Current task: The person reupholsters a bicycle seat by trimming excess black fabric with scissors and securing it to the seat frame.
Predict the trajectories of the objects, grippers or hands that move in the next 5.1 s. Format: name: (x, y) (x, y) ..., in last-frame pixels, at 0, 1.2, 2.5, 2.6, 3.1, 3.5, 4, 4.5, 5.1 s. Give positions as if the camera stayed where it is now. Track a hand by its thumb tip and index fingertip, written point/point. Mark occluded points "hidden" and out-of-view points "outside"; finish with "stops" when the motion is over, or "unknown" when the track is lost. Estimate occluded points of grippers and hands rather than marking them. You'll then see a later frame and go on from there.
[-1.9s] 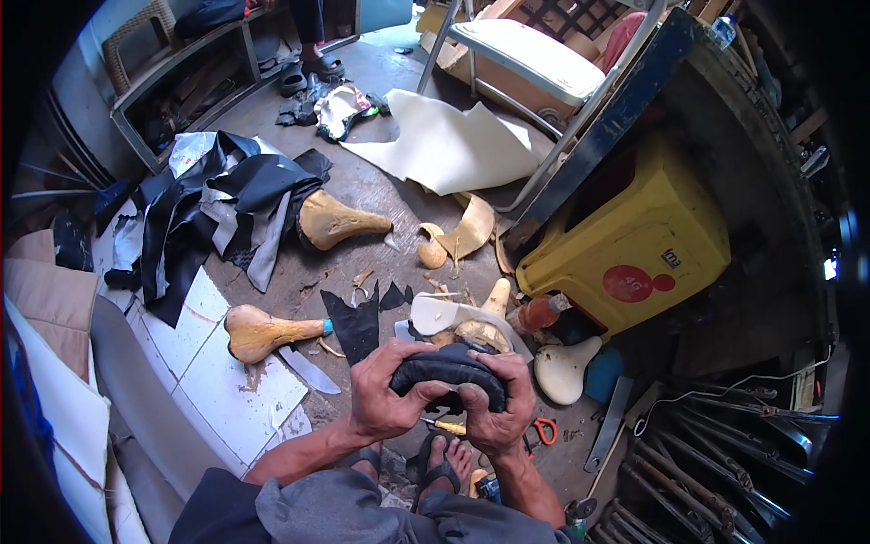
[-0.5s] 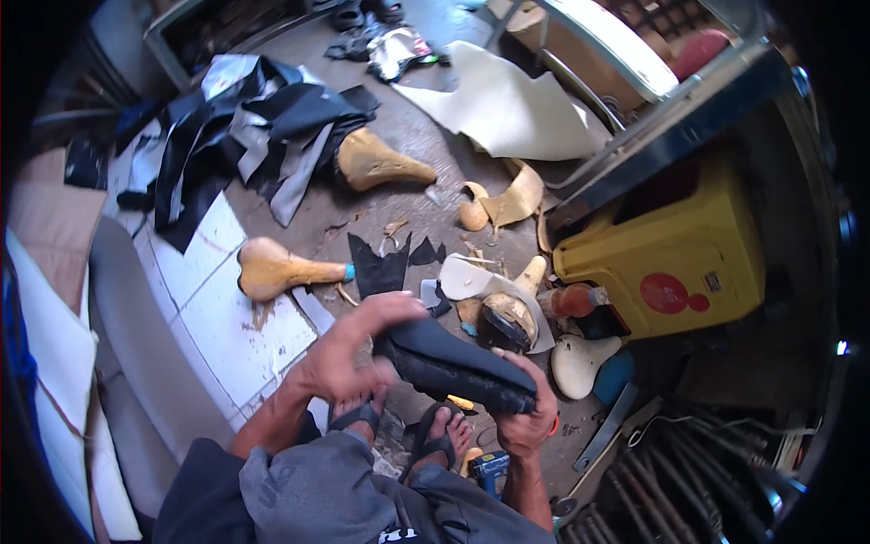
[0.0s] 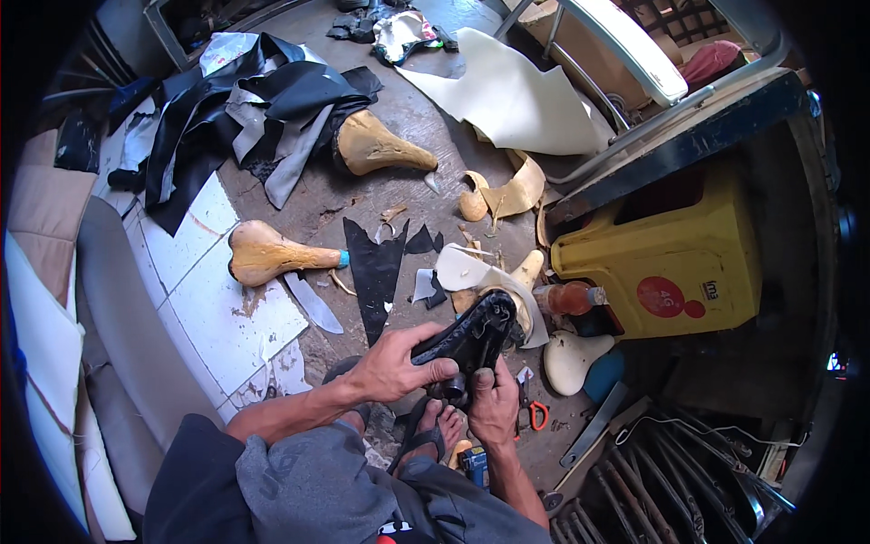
black bicycle seat: (469, 343) (451, 392) (470, 413) (468, 420) (451, 413) (428, 433) (440, 431) stops
left hand: (458, 372)/(450, 341) (460, 400)/(456, 349) (466, 426)/(465, 372) (460, 433)/(466, 381) (447, 404)/(476, 362) (422, 421)/(472, 395) (425, 426)/(482, 392) (443, 435)/(492, 399) (435, 444)/(482, 401)
right hand: (473, 366)/(469, 346) (480, 345)/(476, 322) (545, 360)/(483, 345) (542, 360)/(480, 357) (507, 365)/(498, 336) (478, 408)/(493, 376) (494, 419)/(507, 384) (510, 420)/(522, 391) (500, 422)/(514, 398)

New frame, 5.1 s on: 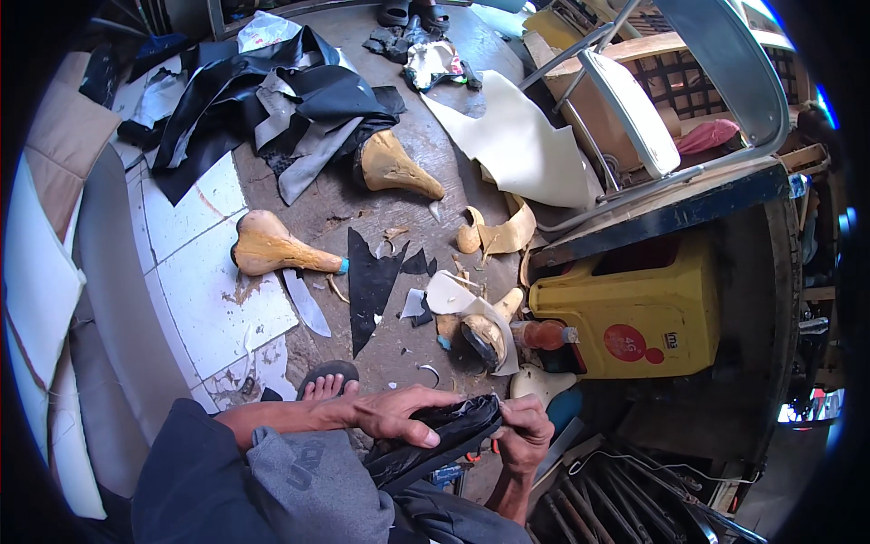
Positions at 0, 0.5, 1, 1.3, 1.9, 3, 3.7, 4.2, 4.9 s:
black bicycle seat: (435, 441) (431, 446) (432, 457) (438, 465) (432, 455) (458, 375) (418, 342) (413, 322) (411, 318)
left hand: (431, 445)/(469, 414) (479, 464)/(465, 417) (474, 480)/(457, 432) (476, 483)/(451, 444) (474, 459)/(446, 434) (474, 342)/(462, 332) (369, 281)/(418, 309) (346, 248)/(387, 273) (345, 237)/(373, 253)
right hand: (483, 434)/(500, 413) (493, 437)/(502, 416) (547, 386)/(451, 385) (555, 421)/(466, 414) (560, 379)/(481, 395) (491, 340)/(465, 346) (410, 383)/(457, 358) (415, 365)/(465, 327) (423, 357)/(462, 326)

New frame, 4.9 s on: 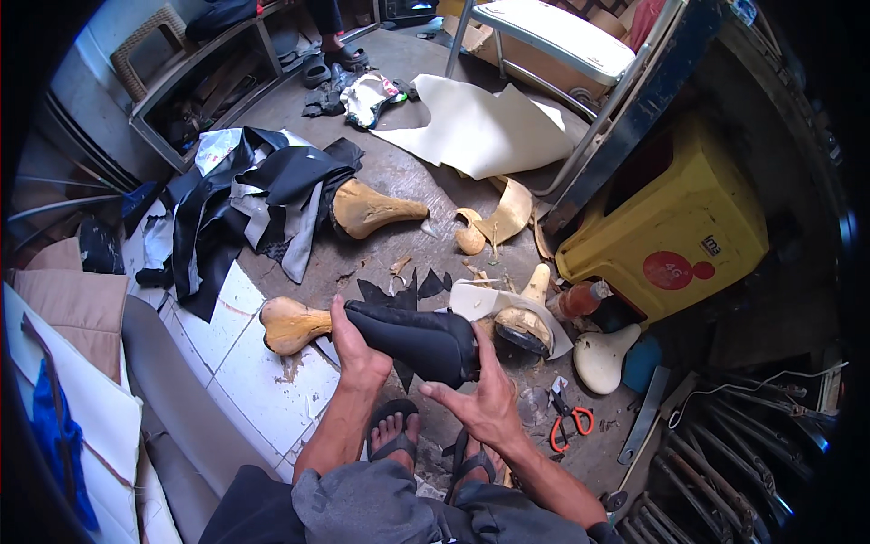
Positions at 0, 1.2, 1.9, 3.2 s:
black bicycle seat: (415, 341) (490, 353) (498, 353) (503, 386)
left hand: (333, 294)/(364, 297) (463, 365)/(443, 336) (453, 356)/(446, 313) (453, 420)/(472, 365)
right hand: (430, 375)/(464, 330) (537, 314)/(527, 335) (561, 326)/(536, 344) (543, 335)/(539, 350)

